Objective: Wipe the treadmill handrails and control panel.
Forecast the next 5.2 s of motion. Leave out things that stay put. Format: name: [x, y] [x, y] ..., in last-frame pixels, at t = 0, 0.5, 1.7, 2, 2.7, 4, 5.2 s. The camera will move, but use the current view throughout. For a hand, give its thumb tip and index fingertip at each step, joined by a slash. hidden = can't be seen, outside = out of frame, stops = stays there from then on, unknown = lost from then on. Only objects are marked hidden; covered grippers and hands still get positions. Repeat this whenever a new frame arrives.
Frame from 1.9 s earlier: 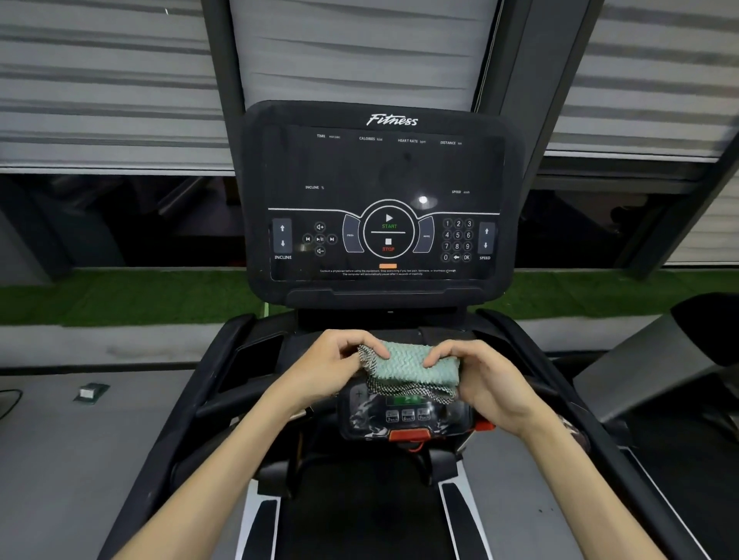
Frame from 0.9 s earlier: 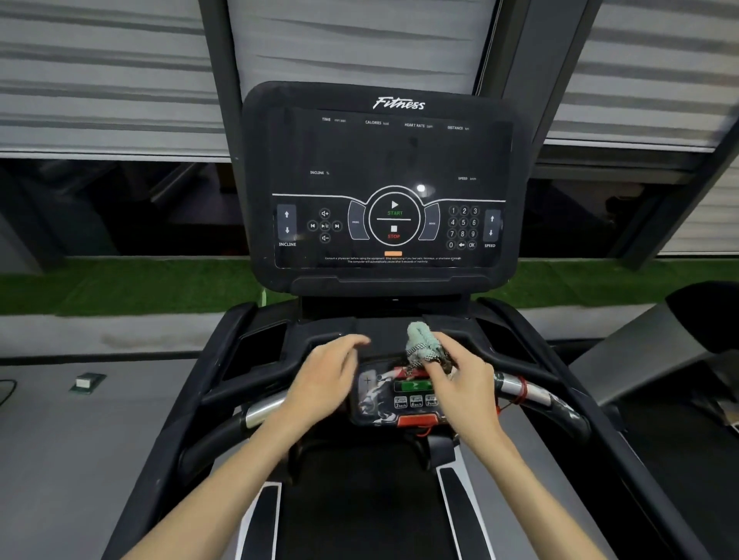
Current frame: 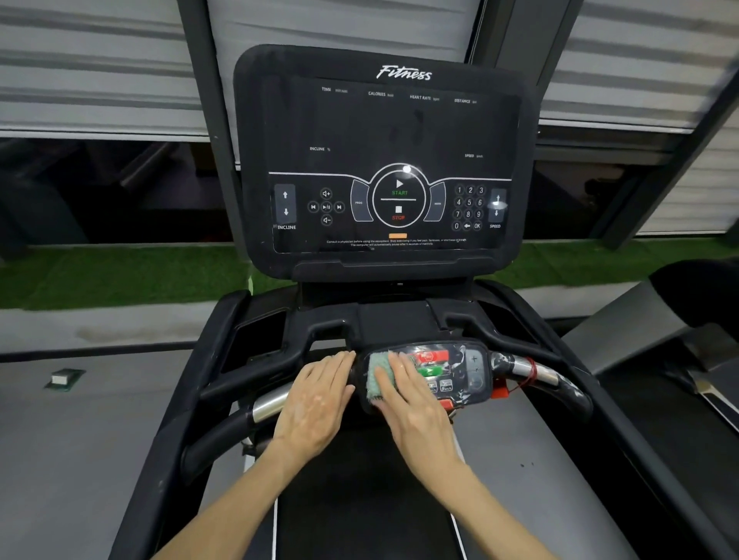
green cleaning cloth: [379, 374] [378, 359] [373, 406] [373, 364] [371, 392] [388, 410] [398, 353]
right hand: [381, 400]/[383, 368] [399, 389]/[382, 356] [395, 433]/[375, 401] [390, 392]/[370, 364] [394, 424]/[378, 388] [411, 460]/[392, 416] [424, 382]/[410, 354]

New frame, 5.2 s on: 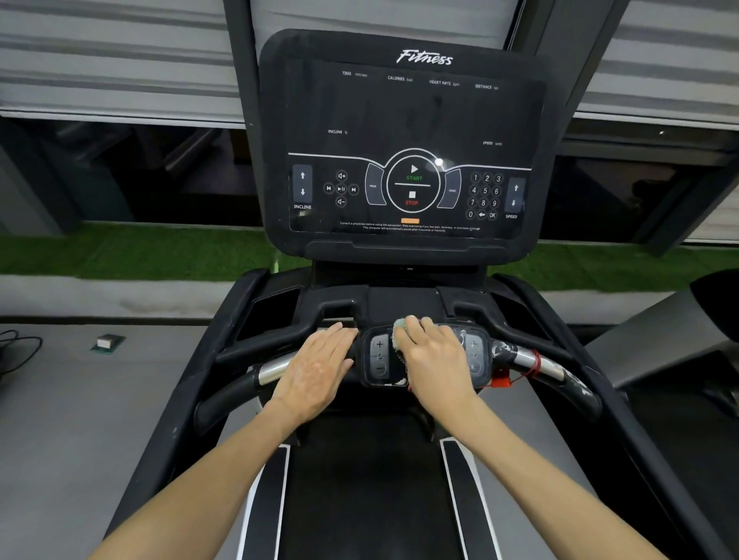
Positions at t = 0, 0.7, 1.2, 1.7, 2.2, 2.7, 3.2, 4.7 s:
green cleaning cloth: [398, 331] [399, 385] [395, 384] [394, 387] [396, 391] [384, 389] [370, 387] [410, 342]
right hand: [421, 361]/[409, 333] [419, 426]/[403, 389] [419, 407]/[400, 390] [417, 433]/[400, 399] [411, 424]/[405, 398] [397, 414]/[387, 387] [386, 424]/[376, 389] [434, 371]/[412, 341]

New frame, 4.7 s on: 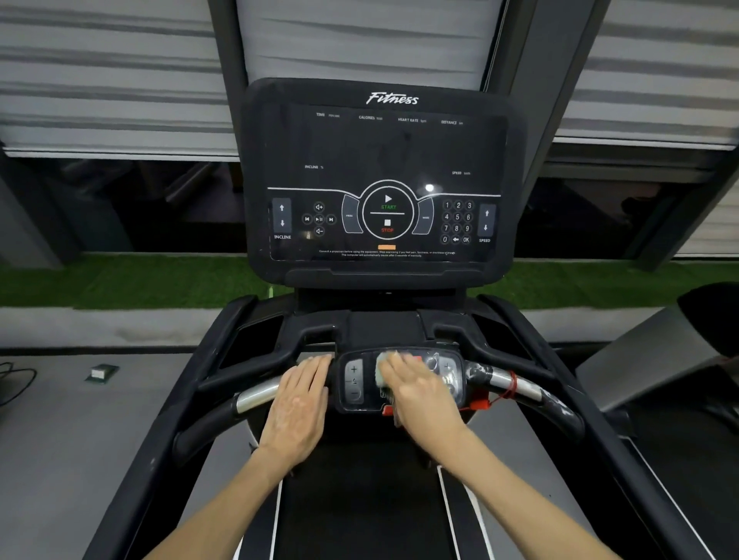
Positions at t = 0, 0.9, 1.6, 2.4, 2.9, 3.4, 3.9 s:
green cleaning cloth: [383, 366] [386, 357] [397, 354] [401, 370] [401, 359] [404, 370] [413, 399]
left hand: [321, 386]/[326, 356] [319, 388]/[326, 358] [325, 392]/[320, 359] [343, 385]/[326, 359] stops
right hand: [407, 394]/[385, 364] [414, 389]/[397, 361] [418, 368]/[403, 350] [425, 405]/[410, 369] [423, 395]/[409, 359] [429, 416]/[412, 373] [439, 456]/[420, 406]

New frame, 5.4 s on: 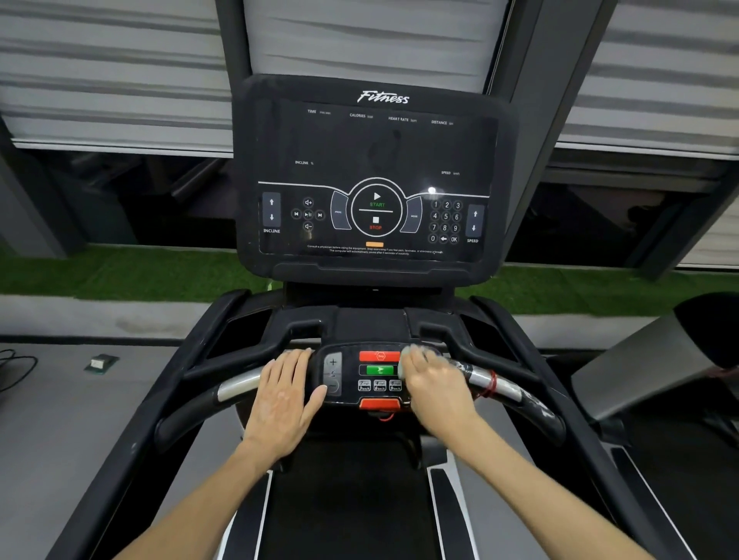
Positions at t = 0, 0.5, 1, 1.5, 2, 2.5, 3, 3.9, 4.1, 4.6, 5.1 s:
green cleaning cloth: [408, 358] [415, 353] [411, 355] [417, 360] [414, 359] [421, 350] [422, 362] [420, 389] [414, 356] [420, 360] [419, 383]
right hand: [430, 390]/[416, 365] [438, 383]/[422, 358] [433, 378]/[420, 359] [444, 396]/[427, 367] [437, 381]/[419, 366] [443, 380]/[422, 346] [445, 392]/[421, 359] [407, 429]/[399, 387] [421, 387]/[414, 346] [434, 390]/[423, 351] [450, 415]/[421, 371]

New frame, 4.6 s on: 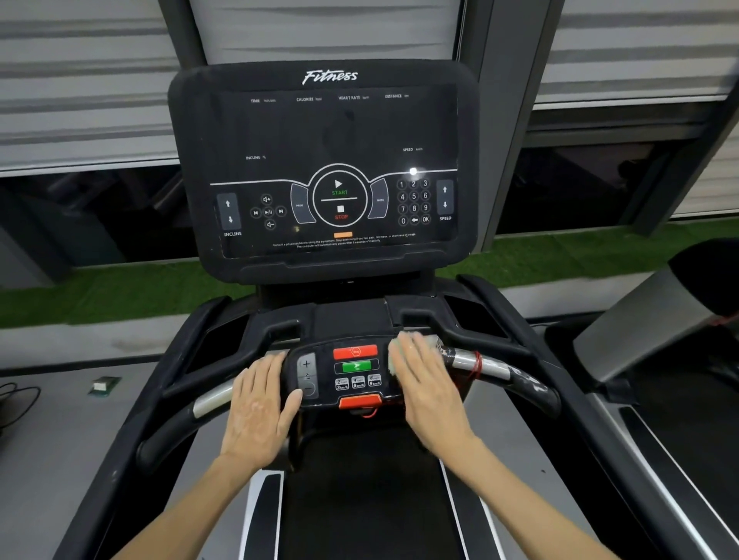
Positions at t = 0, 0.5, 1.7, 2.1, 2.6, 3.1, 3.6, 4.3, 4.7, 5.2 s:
green cleaning cloth: [398, 351] [400, 375] [386, 376] [410, 380] [333, 380] [331, 365] [317, 360] [325, 376] [344, 353] [400, 339]
left hand: [296, 381]/[280, 357] [295, 382]/[280, 357] [295, 382]/[280, 358] [293, 382]/[279, 358] [288, 380]/[279, 358] [290, 382]/[283, 362] [284, 386]/[281, 361] [283, 388]/[280, 360] [281, 383]/[280, 356] [359, 349]/[353, 324]
right hand: [416, 380]/[399, 342] [436, 404]/[400, 362] [402, 420]/[358, 385] [430, 420]/[384, 385] [337, 418]/[303, 395] [349, 407]/[313, 358] [329, 402]/[293, 361] [336, 424]/[301, 376] [370, 397]/[336, 343] [423, 389]/[392, 335]

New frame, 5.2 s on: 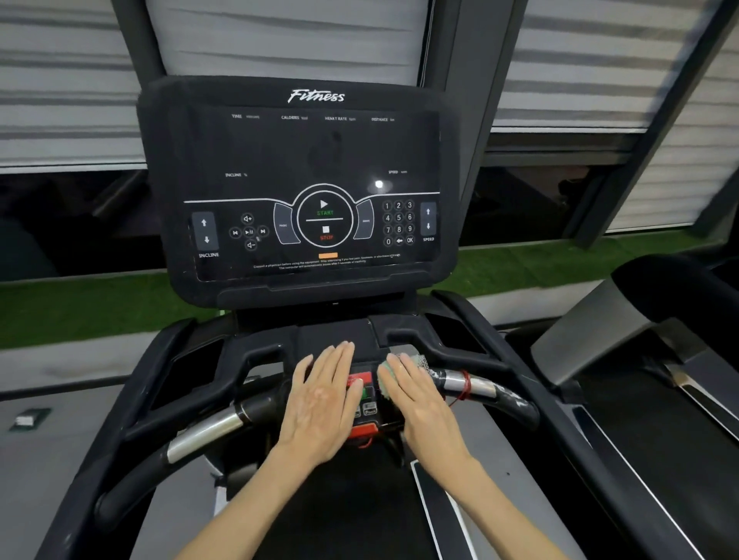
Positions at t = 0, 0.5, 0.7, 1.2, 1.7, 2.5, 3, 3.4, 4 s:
green cleaning cloth: [393, 364] [436, 372] [425, 365] [421, 377] [426, 395] [456, 384] [428, 377] [421, 367] [419, 374]
left hand: [354, 378]/[345, 350] [374, 396]/[344, 360] [380, 399]/[346, 360] [378, 401]/[348, 358] [390, 416]/[349, 359] [392, 431]/[347, 362] stops
right hand: [416, 413]/[386, 361] [465, 413]/[438, 363] [440, 395]/[422, 361] [438, 385]/[417, 370] [443, 397]/[421, 373] [476, 400]/[458, 367] [448, 394]/[428, 364] [431, 372]/[415, 356] [428, 386]/[418, 360]

